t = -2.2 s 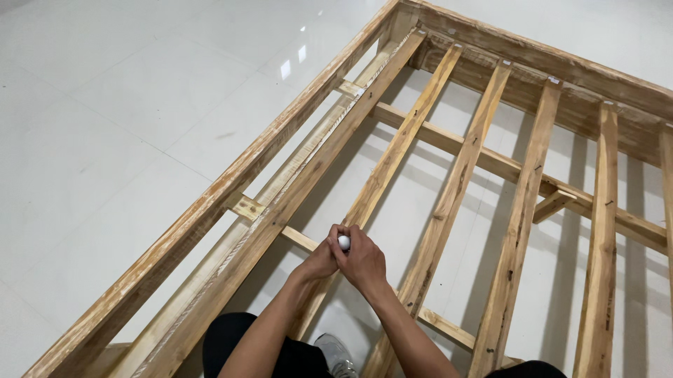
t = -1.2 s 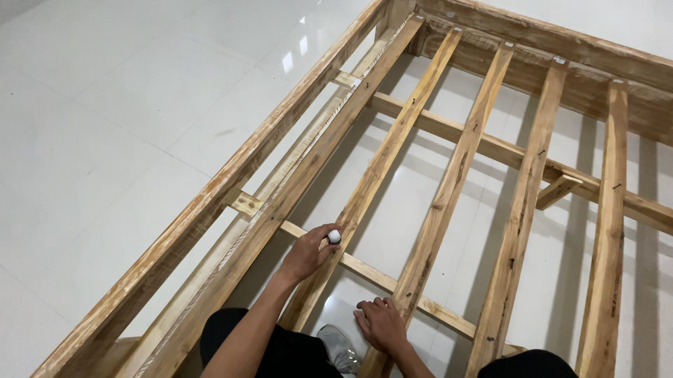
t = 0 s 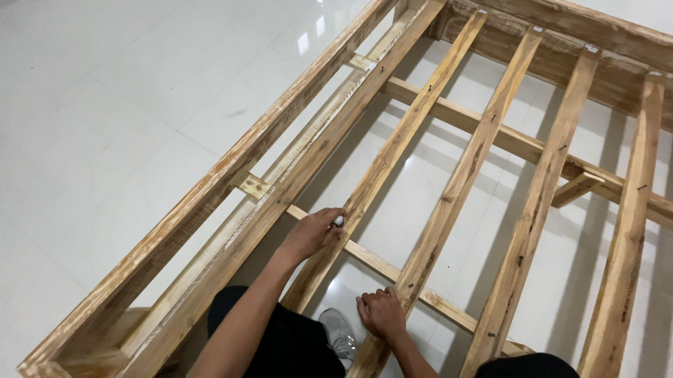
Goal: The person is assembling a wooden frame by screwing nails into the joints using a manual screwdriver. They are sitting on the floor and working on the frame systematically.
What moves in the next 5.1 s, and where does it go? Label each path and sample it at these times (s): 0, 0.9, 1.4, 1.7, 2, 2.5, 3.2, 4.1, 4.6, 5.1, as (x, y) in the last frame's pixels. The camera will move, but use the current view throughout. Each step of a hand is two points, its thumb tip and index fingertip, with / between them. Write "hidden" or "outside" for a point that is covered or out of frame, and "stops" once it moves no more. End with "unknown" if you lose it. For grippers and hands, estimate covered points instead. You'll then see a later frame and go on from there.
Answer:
left hand: (339, 229)/(346, 214) (340, 235)/(327, 221) (338, 228)/(322, 217) (326, 232)/(329, 218) (334, 235)/(333, 217) (344, 225)/(323, 218) (334, 233)/(326, 217) (339, 235)/(336, 216) (341, 230)/(326, 212) (344, 224)/(337, 204)

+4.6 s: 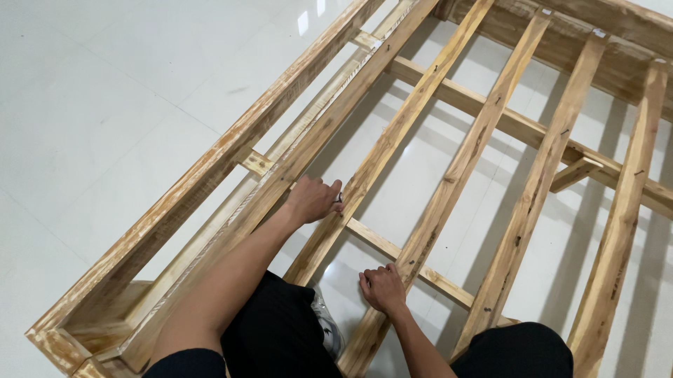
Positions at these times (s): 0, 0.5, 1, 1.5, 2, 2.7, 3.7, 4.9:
left hand: (345, 208)/(330, 191) (348, 202)/(341, 183) (344, 206)/(338, 191) (350, 199)/(338, 186) (337, 208)/(335, 190) (344, 207)/(345, 190) (344, 206)/(344, 189) (349, 201)/(352, 179)

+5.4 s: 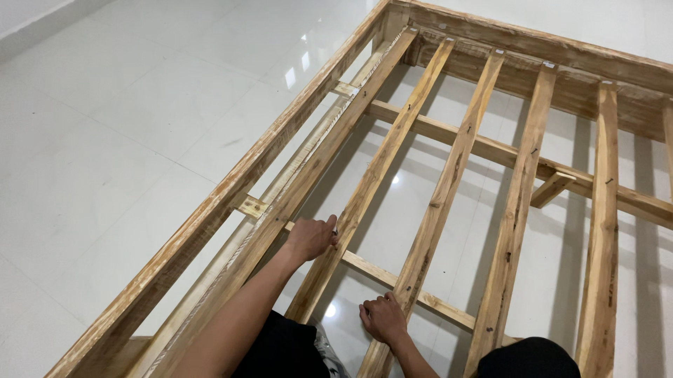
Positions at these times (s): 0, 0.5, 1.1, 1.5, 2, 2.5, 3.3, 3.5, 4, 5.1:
left hand: (337, 239)/(326, 227) (336, 239)/(336, 220) (339, 236)/(327, 228) (343, 235)/(319, 227) (335, 230)/(327, 224) (338, 227)/(321, 226) (333, 230)/(322, 229) (337, 228)/(321, 227) (331, 234)/(329, 224) (336, 230)/(340, 215)

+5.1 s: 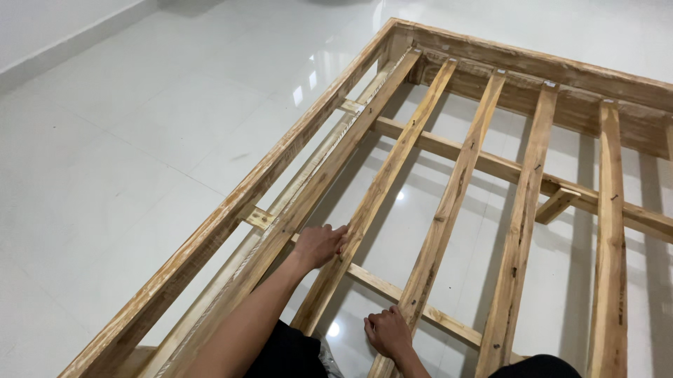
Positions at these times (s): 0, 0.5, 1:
left hand: (341, 242)/(346, 227) (342, 242)/(333, 236) (350, 240)/(336, 230)

